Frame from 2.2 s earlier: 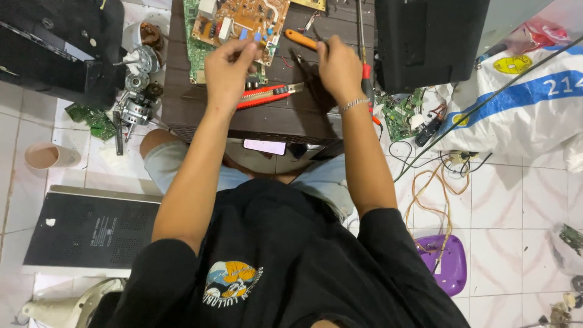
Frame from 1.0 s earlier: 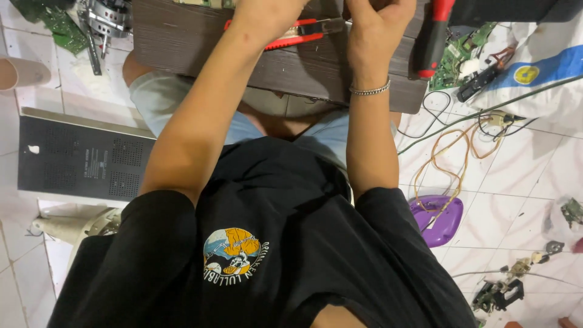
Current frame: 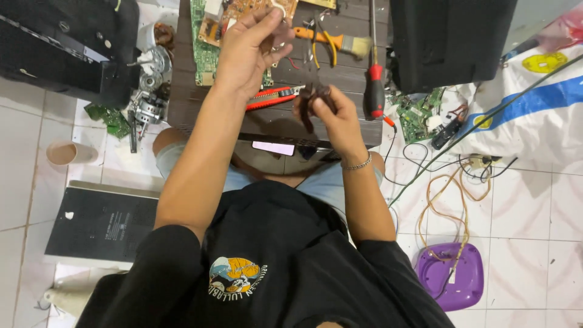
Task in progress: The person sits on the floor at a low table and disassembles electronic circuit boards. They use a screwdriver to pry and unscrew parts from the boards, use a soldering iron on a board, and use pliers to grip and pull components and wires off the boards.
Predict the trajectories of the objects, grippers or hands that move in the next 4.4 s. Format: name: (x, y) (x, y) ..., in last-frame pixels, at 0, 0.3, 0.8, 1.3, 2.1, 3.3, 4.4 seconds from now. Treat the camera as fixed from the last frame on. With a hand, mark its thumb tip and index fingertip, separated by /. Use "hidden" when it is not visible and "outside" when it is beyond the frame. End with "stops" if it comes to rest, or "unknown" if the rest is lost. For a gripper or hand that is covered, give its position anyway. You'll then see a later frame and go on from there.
dark-handled long-nose pliers: (312, 93) (307, 82) (304, 80) (301, 79) (305, 80) (311, 85) (301, 88)
left hand: (274, 17)/(278, 17) (278, 18)/(286, 20) (273, 20)/(281, 22) (271, 20)/(282, 23) (275, 24)/(277, 28) (284, 30)/(288, 28) (280, 26)/(287, 26)
right hand: (314, 101)/(306, 95) (310, 100)/(305, 95) (309, 97)/(305, 95) (304, 96)/(304, 97) (306, 96)/(312, 101) (316, 101)/(315, 107) (313, 100)/(303, 105)

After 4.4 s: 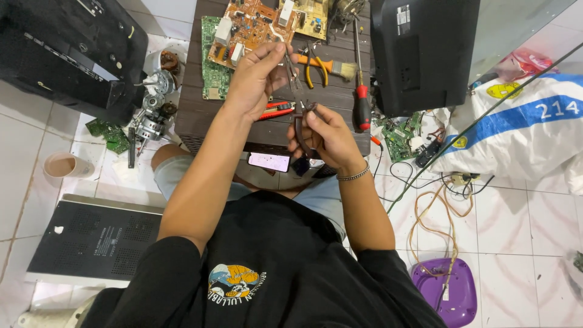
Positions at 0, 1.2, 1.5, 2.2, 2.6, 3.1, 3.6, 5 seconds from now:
dark-handled long-nose pliers: (299, 103) (297, 103) (297, 101) (292, 103) (303, 105) (327, 86) (342, 70) (334, 89)
small thin wire piece: (285, 50) (283, 50) (282, 50) (281, 49) (277, 44) (299, 64) (314, 84) hidden
left hand: (281, 50)/(287, 50) (278, 48)/(282, 52) (278, 48)/(281, 56) (275, 48)/(286, 51) (275, 49)/(280, 41) (299, 74)/(298, 59) (316, 89)/(314, 77) (287, 65)/(286, 62)
right hand: (310, 113)/(300, 118) (300, 120)/(295, 117) (299, 117)/(294, 117) (292, 117)/(287, 118) (303, 120)/(295, 115) (314, 113)/(320, 103) (317, 85)/(332, 90) (325, 98)/(323, 98)

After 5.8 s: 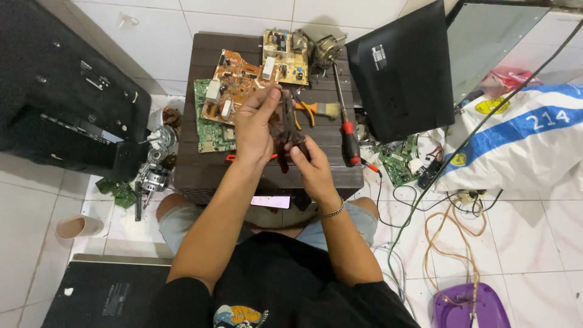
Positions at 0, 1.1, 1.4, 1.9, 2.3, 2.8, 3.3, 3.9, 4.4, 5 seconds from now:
dark-handled long-nose pliers: (290, 133) (286, 141) (286, 140) (287, 140) (287, 141) (288, 141) (278, 141) (283, 143) (297, 147) (312, 150)
left hand: (276, 93)/(276, 91) (266, 93)/(269, 91) (266, 92)/(271, 92) (265, 95)/(270, 94) (262, 97)/(267, 97) (265, 97)/(268, 96) (260, 96)/(267, 96) (263, 96)/(270, 97) (234, 104)/(238, 104) (248, 152)/(243, 151)
right hand: (293, 148)/(287, 146) (294, 148)/(289, 159) (291, 148)/(284, 157) (296, 147)/(290, 158) (295, 149)/(294, 160) (292, 150)/(290, 161) (291, 150)/(286, 159) (296, 152)/(288, 159) (297, 160)/(298, 163) (306, 162)/(313, 160)

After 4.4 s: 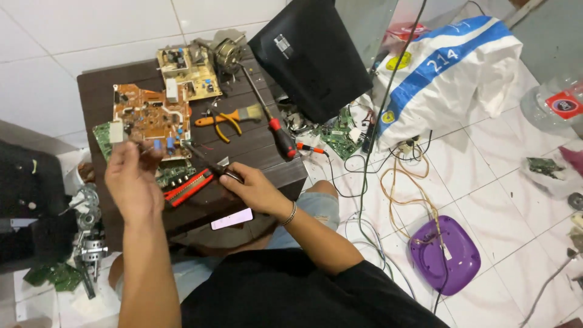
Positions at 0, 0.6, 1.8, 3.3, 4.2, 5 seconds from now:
dark-handled long-nose pliers: (215, 168) (233, 166) (231, 160) stops
left hand: (128, 146)/(134, 144) (171, 188)/(166, 188) (177, 189)/(170, 187) (180, 188)/(172, 184) (179, 189)/(173, 184) (183, 189)/(178, 185)
right hand: (223, 179)/(226, 181) (236, 175)/(243, 170) (236, 173)/(239, 157) stops

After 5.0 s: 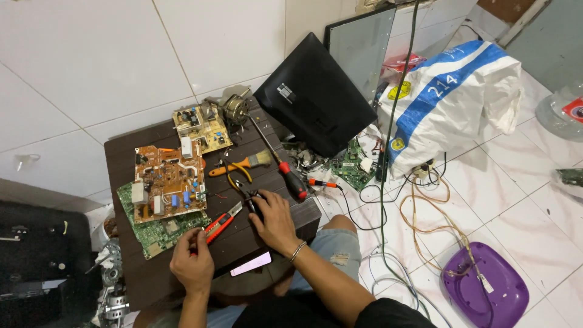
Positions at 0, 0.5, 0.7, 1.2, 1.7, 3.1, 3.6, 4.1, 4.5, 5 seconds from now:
red utility knife: (221, 223) (221, 223) (221, 223) (221, 223) (221, 223) (251, 196) (240, 193) (236, 190) (225, 194) (261, 152)
small thin wire piece: hidden hidden hidden hidden hidden (215, 215) (220, 207) (195, 201) (193, 198) (181, 208)
left hand: (202, 236)/(197, 232) (203, 235)/(198, 231) (201, 235)/(197, 231) (202, 233)/(198, 230) (200, 234)/(195, 231) (209, 216)/(204, 215) (223, 212)/(217, 209) (195, 204)/(192, 201) (193, 203)/(195, 201) (185, 208)/(184, 207)
right hand: (252, 216)/(254, 199) (252, 215)/(254, 198) (252, 215)/(254, 198) (251, 215)/(254, 198) (251, 215)/(253, 197) (237, 202)/(233, 200) (222, 205)/(218, 203) (225, 200)/(224, 186) (220, 207)/(213, 188) (253, 160)/(255, 147)

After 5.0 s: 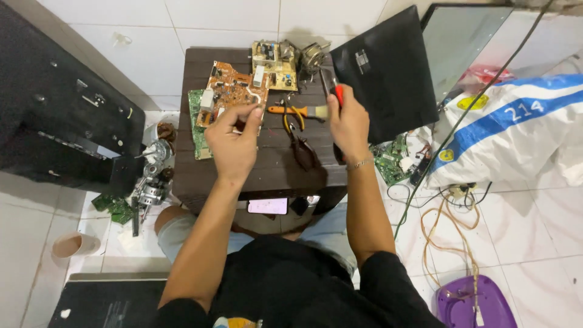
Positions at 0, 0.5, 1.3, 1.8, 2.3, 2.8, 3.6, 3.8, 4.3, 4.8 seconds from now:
red utility knife: (338, 94) (296, 113) (300, 112) (292, 114) (331, 101) (304, 108) (291, 117) (299, 115) stops
small thin wire piece: (261, 107) (275, 106) (275, 107) (274, 105) (269, 112) (274, 111) (275, 109) (278, 111) (281, 114) (284, 114)
left hand: (264, 108)/(265, 106) (275, 111)/(271, 106) (275, 110)/(275, 107) (273, 107)/(278, 114) (271, 110)/(277, 119) (274, 115)/(280, 123) (273, 113)/(282, 126) (275, 113)/(282, 124) (279, 117)/(283, 121) (283, 118)/(283, 121)
right hand: (329, 98)/(334, 88) (288, 119)/(287, 103) (293, 116)/(293, 101) (288, 119)/(288, 104) (324, 101)/(325, 88) (302, 113)/(302, 101) (290, 125)/(290, 111) (292, 122)/(293, 107) (298, 121)/(298, 108) (294, 125)/(294, 111)

